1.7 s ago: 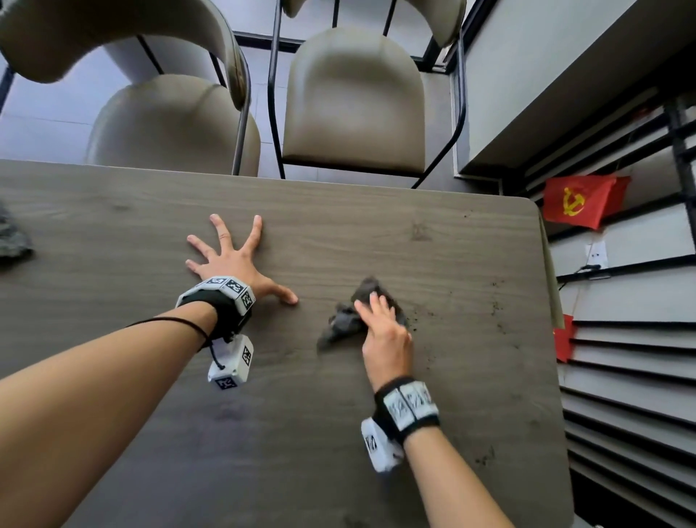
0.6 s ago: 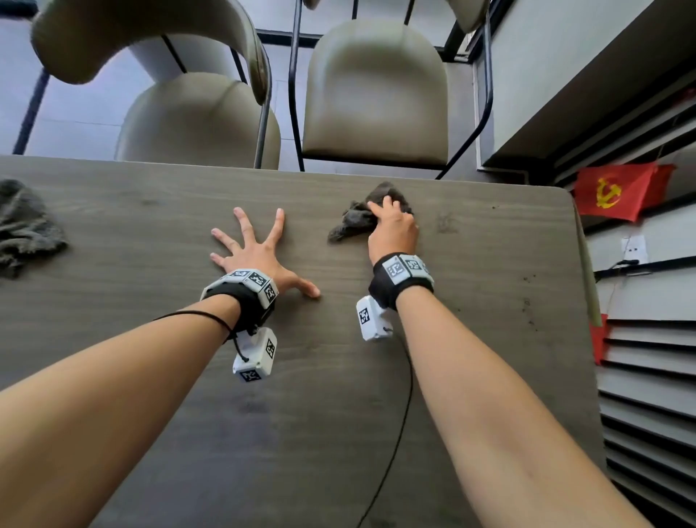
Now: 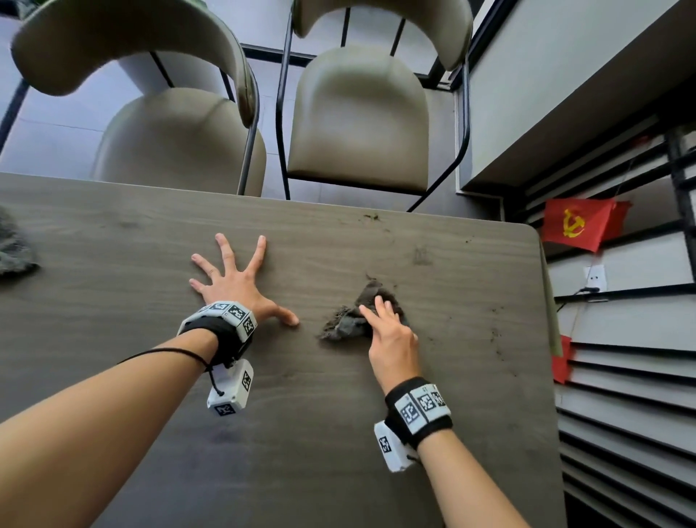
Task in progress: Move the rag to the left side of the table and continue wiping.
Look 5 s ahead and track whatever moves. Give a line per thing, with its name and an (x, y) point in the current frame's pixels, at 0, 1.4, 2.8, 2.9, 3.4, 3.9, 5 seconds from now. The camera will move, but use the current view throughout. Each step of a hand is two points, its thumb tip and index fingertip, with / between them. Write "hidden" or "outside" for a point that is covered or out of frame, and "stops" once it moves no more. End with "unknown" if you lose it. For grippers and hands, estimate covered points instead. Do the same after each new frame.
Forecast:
small dark gray rag: (363, 314) (339, 199) (398, 302) (398, 288) (406, 378) (409, 273) (415, 269)
left hand: (304, 323)/(267, 233) (303, 323)/(267, 232) (330, 370)/(333, 284) stops
right hand: (380, 332)/(361, 307) (364, 197)/(352, 185) (412, 314)/(399, 293) (415, 297)/(400, 278) (418, 398)/(401, 371) (430, 280)/(412, 261) (435, 281)/(422, 262)

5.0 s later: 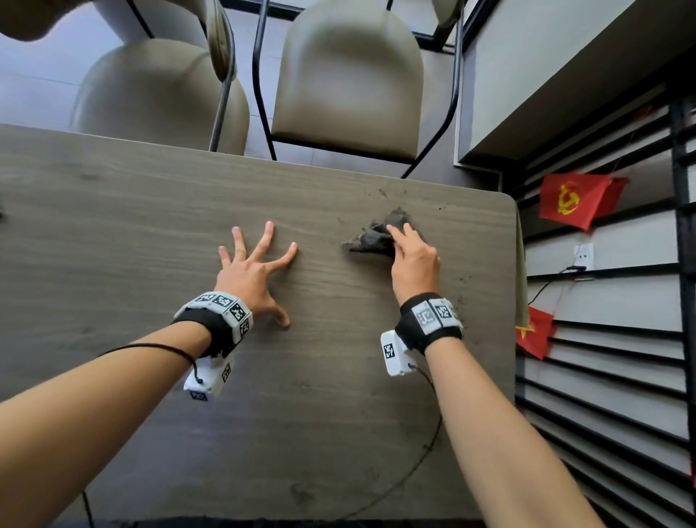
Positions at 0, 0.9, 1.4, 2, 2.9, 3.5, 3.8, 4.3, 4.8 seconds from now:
small dark gray rag: (382, 234) (371, 208) (316, 160) (402, 254) (377, 249) (370, 248) (354, 277) (309, 331) (289, 349)
left hand: (290, 328)/(296, 245) (291, 328)/(296, 243) (290, 327)/(297, 242) (292, 326)/(295, 241) (291, 328)/(297, 244) (289, 328)/(297, 245) (287, 330)/(297, 246) (290, 324)/(291, 260) (249, 328)/(248, 317)
right hand: (401, 246)/(389, 227) (398, 217)/(383, 195) (344, 161)/(330, 148) (420, 274)/(404, 250) (387, 266)/(376, 246) (393, 255)/(388, 238) (370, 297)/(359, 269) (328, 348)/(323, 323) (301, 377)/(281, 349)

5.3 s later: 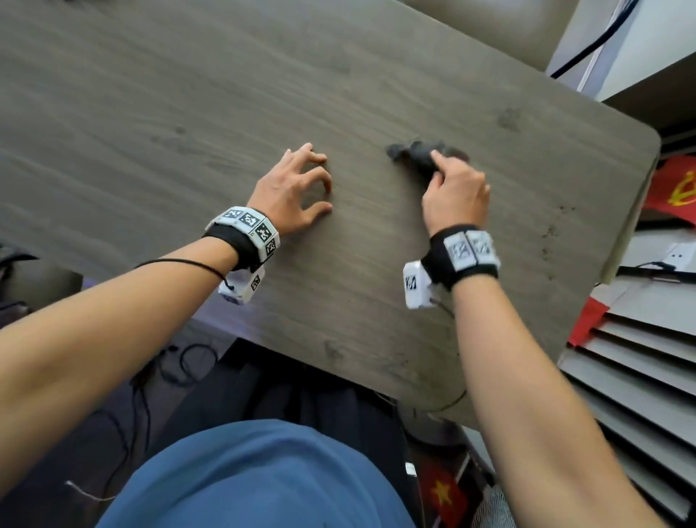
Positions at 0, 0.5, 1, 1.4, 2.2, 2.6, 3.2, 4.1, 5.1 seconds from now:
small dark gray rag: (425, 157) (342, 256) (351, 226) (327, 284) (366, 303) (375, 309) (359, 236) (274, 357) (424, 284)
left hand: (331, 206)/(326, 190) (316, 233)/(323, 178) (292, 263)/(299, 193) (293, 274)/(301, 203) (295, 294)/(300, 219) (295, 294)/(301, 220) (257, 265)/(267, 240) (276, 278)/(287, 241) (349, 324)/(373, 273)
right hand: (435, 175)/(432, 154) (341, 295)/(328, 267) (357, 254)/(344, 230) (351, 303)/(332, 286) (387, 320)/(377, 298) (374, 341)/(374, 315) (376, 253)/(372, 230) (293, 374)/(269, 357) (434, 299)/(437, 274)

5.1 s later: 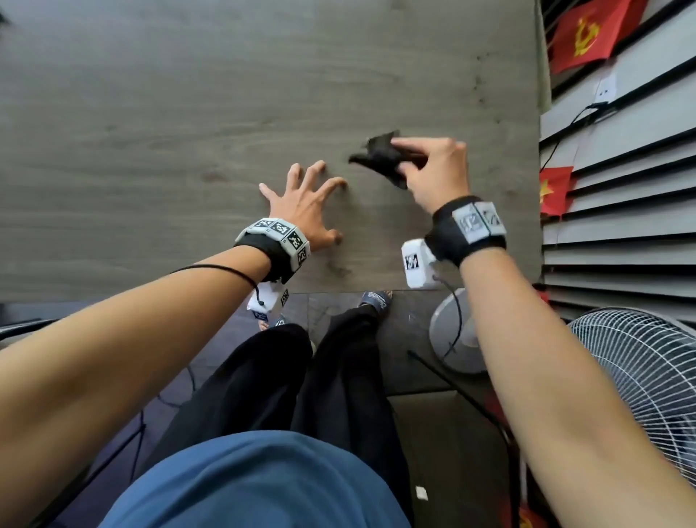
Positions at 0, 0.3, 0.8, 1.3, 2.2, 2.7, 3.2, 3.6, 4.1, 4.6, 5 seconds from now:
small dark gray rag: (386, 158) (395, 113) (390, 190) (416, 178) (403, 242) (440, 190) (462, 190) (385, 296) (456, 243) (370, 277) (438, 264)
left hand: (341, 238)/(341, 183) (341, 240)/(345, 177) (340, 238)/(346, 173) (341, 238)/(346, 173) (347, 242)/(348, 177) (351, 252)/(348, 176) stops
right hand: (401, 165)/(393, 142) (416, 122)/(398, 101) (409, 189)/(388, 179) (433, 204)/(414, 184) (419, 251)/(402, 236) (451, 206)/(440, 191) (477, 205)/(464, 187) (398, 325)/(379, 299) (455, 272)/(450, 246) (377, 315)/(362, 275) (452, 298)/(444, 266)

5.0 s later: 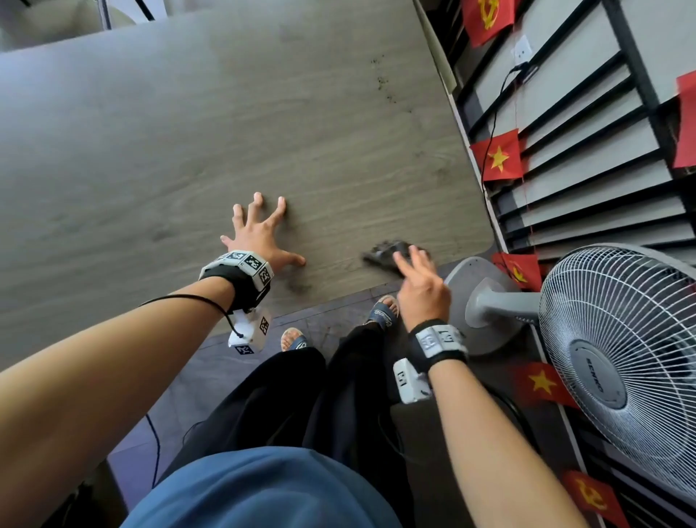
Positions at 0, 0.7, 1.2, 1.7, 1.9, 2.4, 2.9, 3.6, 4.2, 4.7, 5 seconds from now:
small dark gray rag: (391, 256) (367, 259) (472, 219) (369, 242) (359, 246) (430, 196) (387, 205) (374, 205) (354, 214) (387, 185) (354, 199)
left hand: (305, 265)/(283, 201) (309, 262)/(283, 199) (344, 265)/(337, 192) (333, 254)/(335, 190) (327, 252)/(333, 190) (343, 260)/(332, 193) (345, 260)/(333, 193) (345, 260)/(332, 193) (341, 256)/(329, 190) stops
right hand: (414, 284)/(397, 256) (378, 289)/(359, 265) (484, 240)/(474, 220) (373, 266)/(361, 245) (358, 273)/(344, 247) (446, 209)/(429, 193) (408, 222)/(393, 203) (394, 217)/(375, 200) (381, 225)/(359, 207) (404, 196)/(383, 182) (375, 212)/(359, 197)

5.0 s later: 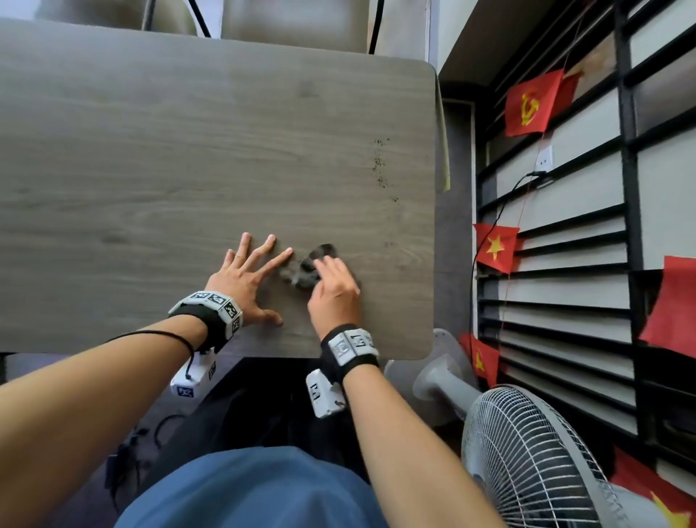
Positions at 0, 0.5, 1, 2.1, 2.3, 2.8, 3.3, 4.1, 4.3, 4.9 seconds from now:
small dark gray rag: (310, 269) (388, 249) (338, 254) (310, 236) (343, 230) (417, 196) (325, 219) (369, 194) (420, 183) (306, 217)
left hand: (284, 321)/(289, 247) (283, 322)/(288, 246) (285, 320)/(287, 244) (278, 245)/(297, 189) (290, 261)/(299, 188) (289, 264)/(298, 189) (287, 257)/(299, 188) (290, 264)/(298, 188) (290, 264)/(298, 188) (279, 245)/(297, 184)
right hand: (325, 288)/(316, 268) (399, 265)/(390, 244) (348, 276)/(346, 250) (304, 261)/(297, 231) (350, 248)/(339, 219) (432, 217)/(431, 193) (332, 241)/(316, 209) (377, 212)/(367, 187) (429, 206)/(425, 179) (301, 232)/(290, 209)

